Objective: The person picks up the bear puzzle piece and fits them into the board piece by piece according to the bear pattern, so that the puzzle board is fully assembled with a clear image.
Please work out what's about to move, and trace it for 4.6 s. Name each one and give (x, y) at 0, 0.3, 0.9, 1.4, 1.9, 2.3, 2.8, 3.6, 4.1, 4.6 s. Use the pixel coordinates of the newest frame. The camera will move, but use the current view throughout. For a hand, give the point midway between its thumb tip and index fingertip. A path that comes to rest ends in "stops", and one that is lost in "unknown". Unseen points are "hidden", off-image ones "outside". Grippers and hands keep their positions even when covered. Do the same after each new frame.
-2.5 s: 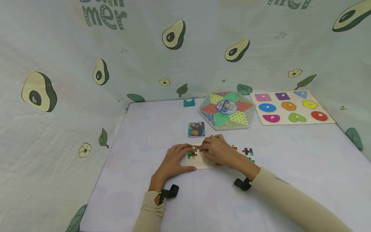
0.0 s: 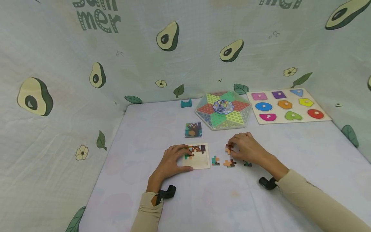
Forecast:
brown and orange bear chest puzzle piece: (229, 149) (228, 148) (221, 147) (216, 148) (210, 148) (207, 149) (203, 150) (199, 152) (195, 154) (194, 156)
right hand: (233, 151) (231, 150) (224, 149) (218, 149) (212, 151) (209, 151) (205, 152) (200, 154) (197, 154) (196, 156)

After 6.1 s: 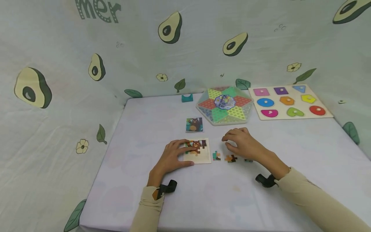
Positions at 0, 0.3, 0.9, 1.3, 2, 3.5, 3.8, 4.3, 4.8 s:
dark brown and teal edge puzzle piece: (245, 146) (245, 146) (246, 146) (246, 146) (247, 144) (230, 142) (227, 143) (220, 145) (215, 145)
right hand: (226, 145) (237, 146) (247, 148) (250, 149) (251, 147) (234, 145) (230, 146) (224, 148) (218, 149)

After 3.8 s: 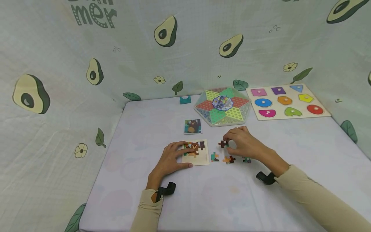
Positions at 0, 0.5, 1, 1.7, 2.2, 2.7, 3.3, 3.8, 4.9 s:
dark brown and teal edge puzzle piece: (224, 144) (218, 146) (212, 146) (206, 148) (202, 149) stops
right hand: (227, 147) (222, 149) (215, 150) (208, 151) (204, 152) (203, 154) (203, 154) (205, 153) (217, 157)

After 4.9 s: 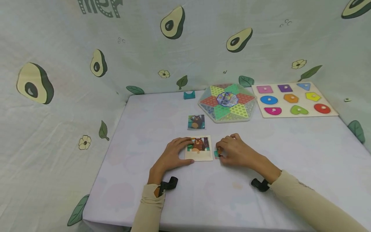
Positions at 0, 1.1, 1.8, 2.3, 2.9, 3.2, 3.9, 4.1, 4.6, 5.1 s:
teal and orange corner puzzle piece: (218, 153) (206, 148) (198, 150) (194, 150) (192, 152) stops
right hand: (221, 154) (207, 151) (199, 152) (197, 154) (194, 156) (193, 156) (193, 156) (197, 153) (220, 151) (231, 156)

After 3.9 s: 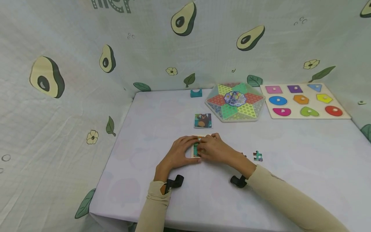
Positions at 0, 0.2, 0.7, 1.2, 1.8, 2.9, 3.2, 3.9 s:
orange and brown bear belly puzzle piece: hidden hidden hidden (240, 156) (241, 156) (239, 154) (236, 153) (230, 151)
right hand: (200, 155) (204, 152) (228, 151) (239, 156) (243, 159) (243, 157) (240, 155) (232, 153)

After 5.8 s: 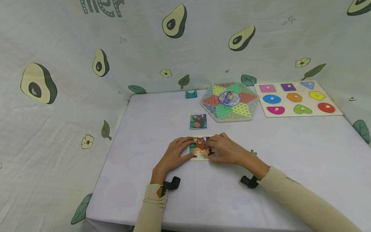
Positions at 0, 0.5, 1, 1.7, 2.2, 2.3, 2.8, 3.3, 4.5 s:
orange and brown bear belly puzzle piece: (207, 152) (203, 153) stops
right hand: (209, 155) (204, 154) (202, 154) (202, 158) (202, 158) (203, 158) (223, 155) (245, 154) (255, 158)

